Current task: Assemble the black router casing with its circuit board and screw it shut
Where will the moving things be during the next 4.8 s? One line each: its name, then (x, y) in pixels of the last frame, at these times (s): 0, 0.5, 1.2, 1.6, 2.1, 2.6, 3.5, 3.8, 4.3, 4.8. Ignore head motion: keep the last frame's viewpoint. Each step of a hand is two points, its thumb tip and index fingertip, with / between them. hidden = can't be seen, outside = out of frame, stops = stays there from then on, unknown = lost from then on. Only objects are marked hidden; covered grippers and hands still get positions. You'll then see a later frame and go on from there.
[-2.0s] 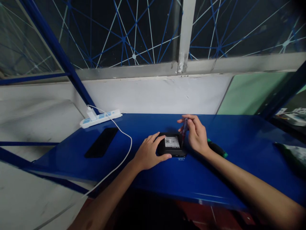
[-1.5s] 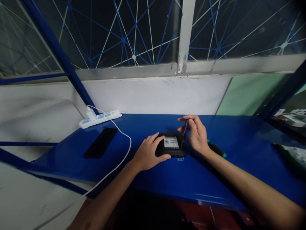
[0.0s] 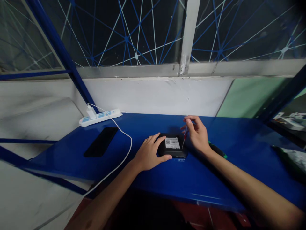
black router cover with white label and metal plate: (173, 144) (173, 144) (173, 144) (177, 148) stops
black router casing with green circuit board: (174, 157) (174, 157) (174, 156) (178, 162) stops
small screwdriver with clear and red handle: (185, 135) (186, 134) (184, 135) (179, 133) (176, 135) stops
left hand: (171, 156)/(166, 138) (171, 157)/(166, 138) (170, 158)/(166, 139) (171, 163)/(169, 142) stops
right hand: (187, 120)/(185, 119) (190, 120)/(185, 118) (183, 122)/(181, 117) (182, 123)/(183, 117) (179, 126)/(180, 120) (180, 126)/(180, 120) (182, 126)/(179, 121) stops

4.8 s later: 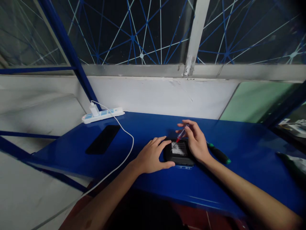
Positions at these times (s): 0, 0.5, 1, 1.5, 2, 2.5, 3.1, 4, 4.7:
small screwdriver with clear and red handle: (179, 137) (179, 137) (180, 137) (179, 136) (187, 132) (186, 132) (188, 135) (190, 140) (190, 140)
green and black screwdriver: (218, 153) (218, 153) (218, 153) (218, 153) (218, 153) hidden hidden (238, 141) (217, 146)
right hand: (185, 126)/(182, 122) (185, 127)/(182, 121) (182, 128)/(182, 122) (180, 129)/(180, 119) (188, 123)/(190, 115) (187, 134)/(185, 125) (190, 133)/(190, 129) (241, 142)/(248, 137) (224, 140)/(232, 130)

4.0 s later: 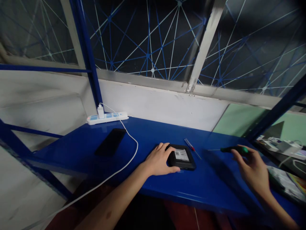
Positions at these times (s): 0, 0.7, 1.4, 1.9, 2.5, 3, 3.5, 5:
green and black screwdriver: (232, 149) (219, 151) (220, 152) (221, 153) (217, 152) (226, 172) (226, 176) (235, 173)
left hand: (180, 173)/(176, 151) (181, 174)/(177, 152) (181, 175)/(177, 151) (181, 175)/(177, 152) (181, 174)/(177, 151) (180, 173)/(175, 145) stops
right hand: (233, 151)/(237, 147) (222, 148)/(227, 141) (221, 149)/(228, 142) (222, 150)/(227, 142) (213, 148)/(222, 140) (229, 169)/(235, 167) (226, 178)/(228, 175) (234, 175)/(235, 171)

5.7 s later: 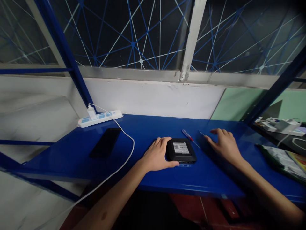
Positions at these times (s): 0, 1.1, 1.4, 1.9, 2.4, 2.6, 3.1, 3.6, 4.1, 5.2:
black router cover with white label and metal plate: (181, 149) (178, 146) (181, 139) (183, 135) (181, 137) (181, 138) (183, 132) (179, 129) (177, 129) (173, 130)
black router casing with green circuit board: (182, 162) (181, 154) (182, 150) (159, 144) (164, 139) stops
small screwdriver with clear and red handle: (190, 138) hidden hidden hidden hidden hidden hidden hidden hidden (185, 132)
left hand: (179, 166)/(172, 139) (173, 163)/(168, 137) (172, 161)/(165, 133) (148, 158)/(144, 132) (174, 156)/(171, 131) (181, 153)/(186, 130) (181, 144)/(186, 121) (181, 142)/(178, 118) (175, 139)/(172, 119) (174, 141)/(168, 118)
right hand: (207, 136)/(210, 132) (185, 159)/(176, 132) (187, 151)/(181, 125) (187, 146)/(184, 120) (185, 150)/(181, 123) (184, 151)/(180, 124) (183, 146)/(187, 114) (179, 149)/(185, 117) (178, 143)/(185, 118) (186, 135)/(186, 135)

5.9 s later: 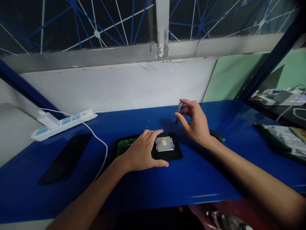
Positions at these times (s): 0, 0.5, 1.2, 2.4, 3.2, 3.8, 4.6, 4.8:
small screwdriver with clear and red handle: (178, 117) (173, 123) (171, 126) stops
left hand: (169, 167)/(165, 132) (169, 168)/(165, 135) (169, 167)/(166, 135) (169, 168)/(166, 140) stops
right hand: (177, 113)/(179, 101) (172, 119)/(174, 106) (172, 121)/(172, 108) (172, 116)/(172, 111) (174, 117)/(176, 110) (175, 119)/(175, 106) (174, 118)/(173, 109) (177, 117)/(171, 109)

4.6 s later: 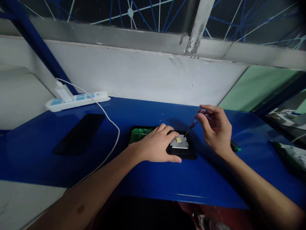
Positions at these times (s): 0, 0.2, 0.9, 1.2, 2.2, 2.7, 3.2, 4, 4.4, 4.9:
small screwdriver with clear and red handle: (194, 123) (194, 123) (193, 124) (194, 124) (195, 123) (195, 124) (194, 123) (186, 121) (188, 120) (196, 131)
left hand: (183, 164)/(181, 136) (182, 163)/(180, 136) (182, 163)/(180, 136) (182, 163)/(180, 136) (182, 163)/(180, 136) (182, 163)/(180, 137) (182, 163)/(180, 136) (185, 154)/(178, 133) (180, 147)/(176, 131) (176, 135)/(170, 127)
right hand: (198, 116)/(200, 107) (203, 116)/(198, 106) (197, 119)/(199, 105) (192, 119)/(197, 110) (202, 117)/(199, 108) (200, 116)/(200, 108) (200, 116)/(198, 104) (196, 118)/(197, 107) (199, 117)/(200, 107) (196, 121)/(197, 111)

